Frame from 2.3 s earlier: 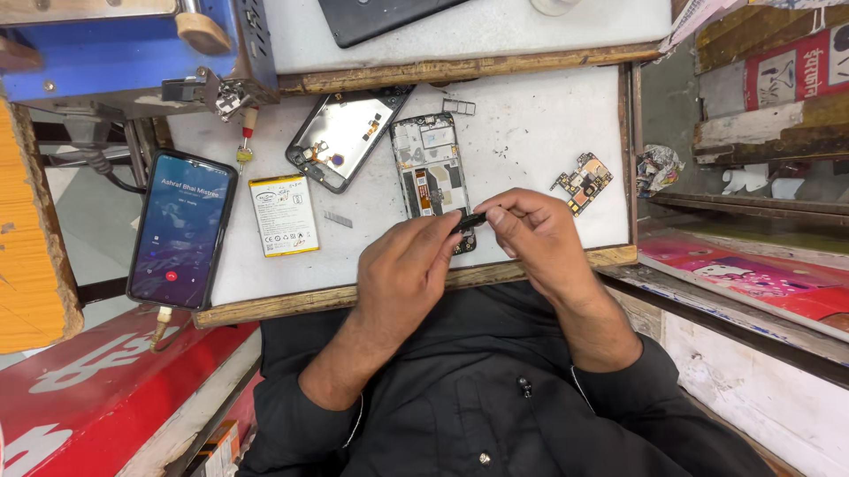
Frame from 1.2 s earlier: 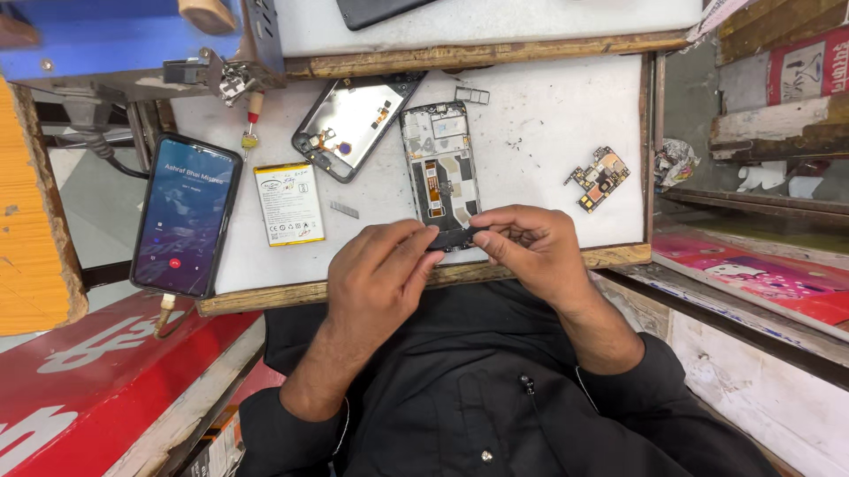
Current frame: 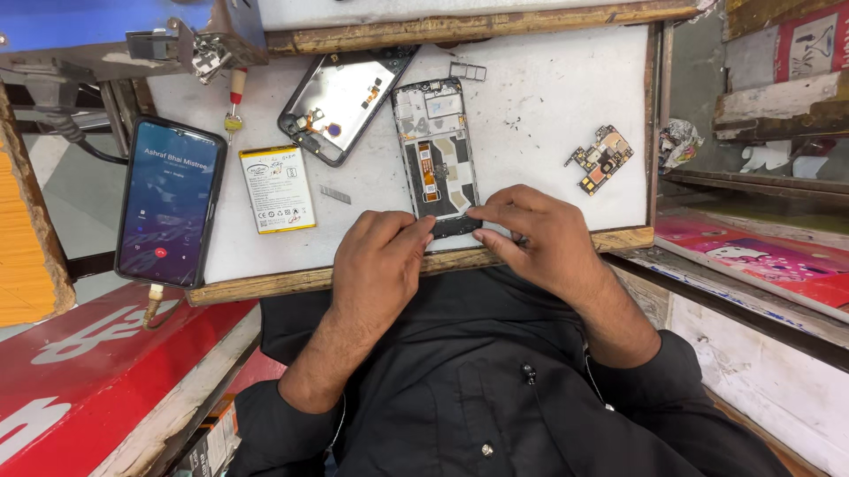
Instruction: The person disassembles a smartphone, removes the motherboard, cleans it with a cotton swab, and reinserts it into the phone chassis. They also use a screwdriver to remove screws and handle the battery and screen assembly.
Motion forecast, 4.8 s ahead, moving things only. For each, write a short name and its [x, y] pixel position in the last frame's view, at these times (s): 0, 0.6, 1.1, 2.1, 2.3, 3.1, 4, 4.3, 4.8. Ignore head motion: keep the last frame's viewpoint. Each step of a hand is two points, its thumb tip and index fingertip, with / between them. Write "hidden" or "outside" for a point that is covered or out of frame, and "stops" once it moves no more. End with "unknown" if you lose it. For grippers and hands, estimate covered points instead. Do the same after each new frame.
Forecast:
black plastic speaker cover: [455, 227] [451, 225] [446, 211] stops
open phone chassis: [436, 155] [437, 153] [442, 144] [453, 135] stops
red and cream screwdriver: [236, 97] [236, 97] [236, 97] [254, 140] [278, 202] [327, 218] [403, 194] [427, 208] [438, 216]
left hand: [426, 241]/[428, 219] [431, 227]/[424, 215] [401, 224]/[390, 197] [258, 183]/[239, 158] [296, 216]/[279, 200] [356, 232]/[270, 201] [425, 210]/[371, 157] [456, 219]/[393, 184] [459, 220]/[409, 202]
right hand: [478, 236]/[473, 211] [475, 232]/[472, 210] [473, 234]/[470, 208] [501, 215]/[494, 196] [553, 163]/[553, 146] [536, 149]/[548, 159] [466, 227]/[470, 206] stops

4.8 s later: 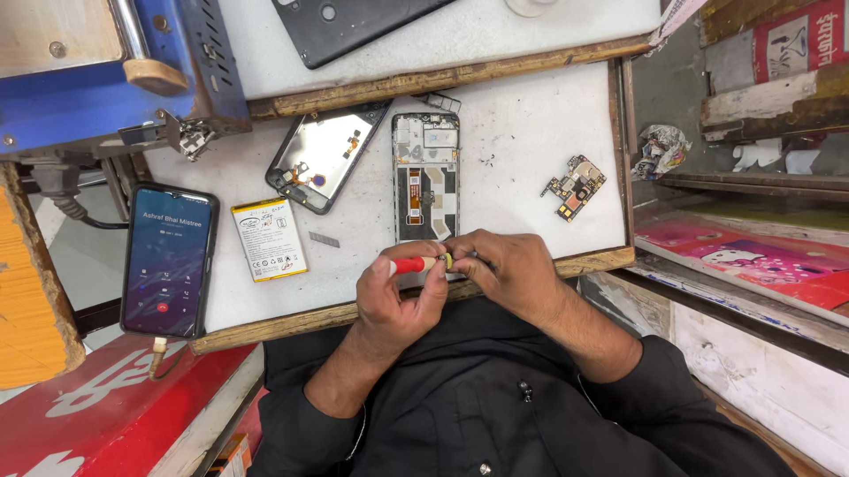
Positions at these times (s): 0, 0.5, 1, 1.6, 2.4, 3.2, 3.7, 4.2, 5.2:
red and cream screwdriver: [417, 265] [365, 270] [365, 273] [329, 267] [381, 273] [395, 275] [394, 280] [393, 256] [415, 264]
left hand: [441, 263]/[383, 259] [399, 266]/[330, 273] [394, 265]/[329, 270] [360, 263]/[287, 259] [407, 264]/[349, 270] [420, 266]/[372, 270] [419, 268]/[368, 274] [419, 260]/[362, 231] [434, 259]/[398, 256]
right hand: [452, 265]/[458, 247] [450, 253]/[444, 241] [450, 253]/[442, 241] [448, 253]/[421, 243] [452, 247]/[417, 246] [446, 252]/[413, 243] [446, 251]/[423, 248] [467, 247]/[458, 228] [454, 265]/[452, 247]

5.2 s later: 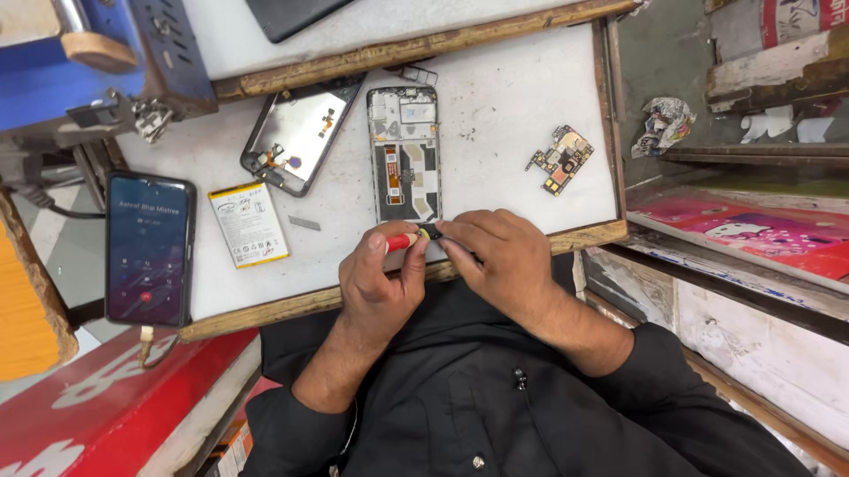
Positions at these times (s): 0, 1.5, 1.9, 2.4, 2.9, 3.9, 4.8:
open phone chassis: [405, 162] [405, 162] [405, 162] [405, 162] [407, 163] [372, 176] [372, 176]
red and cream screwdriver: [401, 242] [432, 245] [430, 245] [303, 260] [426, 254] [243, 238] [304, 71]
phone motherboard: [561, 158] [561, 158] [561, 158] [561, 158] [561, 158] [564, 177] [546, 157]
left hand: [424, 238]/[381, 234] [434, 256]/[460, 245] [447, 259]/[463, 248] [321, 256]/[308, 229] [429, 261]/[418, 224] [263, 234]/[235, 210] [315, 80]/[291, 30]
right hand: [445, 244]/[443, 226] [472, 232]/[464, 211] [459, 245]/[445, 217] [502, 216]/[495, 198] [477, 241]/[461, 211] [589, 157]/[596, 139] [610, 134]/[605, 118]

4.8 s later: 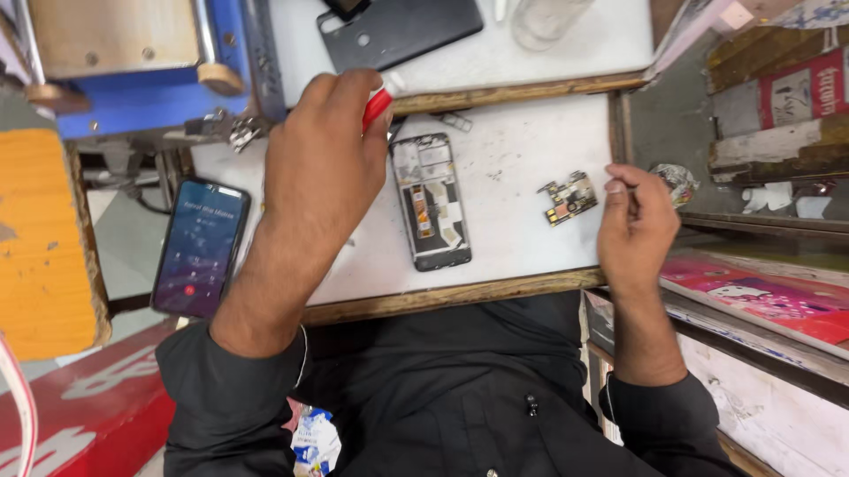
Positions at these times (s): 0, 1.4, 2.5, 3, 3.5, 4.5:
red and cream screwdriver: [377, 107] [188, 252] [330, 236] [342, 251] [313, 266] [378, 263]
phone back housing: [350, 155] [350, 155] [349, 186] [363, 197] [334, 195] [416, 197]
white and yellow phone battery: [294, 225] [294, 225] [270, 254] [284, 265] stops
left hand: [384, 115]/[373, 76] [235, 256]/[157, 218] [375, 254]/[302, 202] [394, 255]/[320, 214] [327, 261]/[316, 226] [402, 265]/[398, 245]
right hand: [618, 184]/[614, 170] [607, 185]/[611, 166] [469, 285]/[464, 273] [398, 249]/[390, 189] [419, 241]/[399, 201] [496, 254]/[486, 232]

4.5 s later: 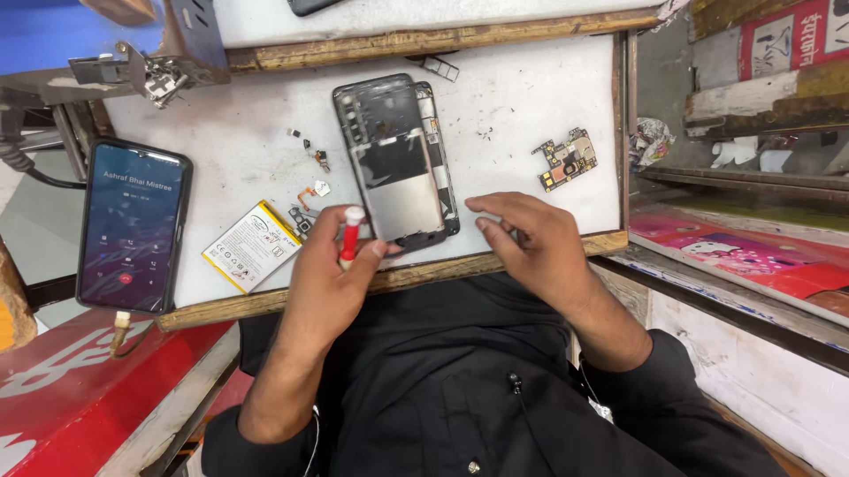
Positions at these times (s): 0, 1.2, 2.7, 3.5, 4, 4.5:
red and cream screwdriver: [350, 241] [201, 250] [113, 233] [289, 259] [358, 217] [348, 200]
phone back housing: [390, 164] [278, 174] [249, 131] stops
smartphone in black case: [134, 225] [134, 225] [132, 210] [126, 206] stops
left hand: [378, 243]/[372, 219] [249, 254]/[248, 224] [181, 242]/[69, 187] [300, 267]/[286, 240] [359, 228]/[352, 199] [351, 212]/[340, 182]
right hand: [482, 226]/[470, 202] [485, 219]/[472, 204] [495, 215]/[483, 204] [540, 190]/[535, 177] [515, 162]/[513, 149] [513, 140]/[526, 129]

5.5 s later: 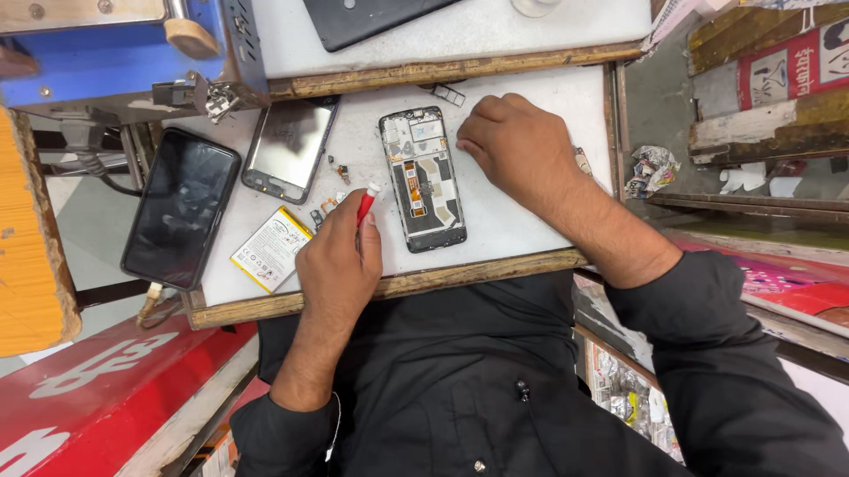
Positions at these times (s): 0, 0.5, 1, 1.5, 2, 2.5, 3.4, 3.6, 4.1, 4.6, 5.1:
red and cream screwdriver: [365, 207] [344, 210] [254, 224] [518, 170] [565, 138] stops
phone motherboard: [581, 162] [581, 162] [556, 180] [591, 197] [528, 210] [448, 240] [484, 205] [478, 203] [476, 205] [479, 209] [469, 214]
white and yellow phone battery: [272, 249] [272, 249] [272, 249] [272, 249] [272, 249] [272, 249] [281, 243] [274, 244] [243, 251] stops
small black camera module: [317, 219] [317, 219] [317, 219] [317, 219] [317, 219] [317, 219] [317, 219] [317, 219] [315, 223] [329, 227] [358, 237]
left hand: [368, 215]/[359, 190] [345, 232]/[335, 185] [254, 253]/[252, 209] [515, 212]/[531, 181] [484, 237]/[484, 190] [424, 248]/[424, 234] [293, 268]/[258, 232] [290, 276]/[250, 234] [325, 250]/[299, 216] [344, 244]/[314, 208] [372, 256]/[351, 217]
right hand: [462, 143]/[466, 134] [587, 155]/[572, 139] [576, 201]/[571, 149] [611, 202]/[613, 186] [547, 213]/[541, 179] [474, 243]/[462, 234] [503, 214]/[506, 182] [502, 210]/[502, 180] [501, 209]/[495, 182] [503, 210]/[496, 176] [491, 222]/[482, 186]

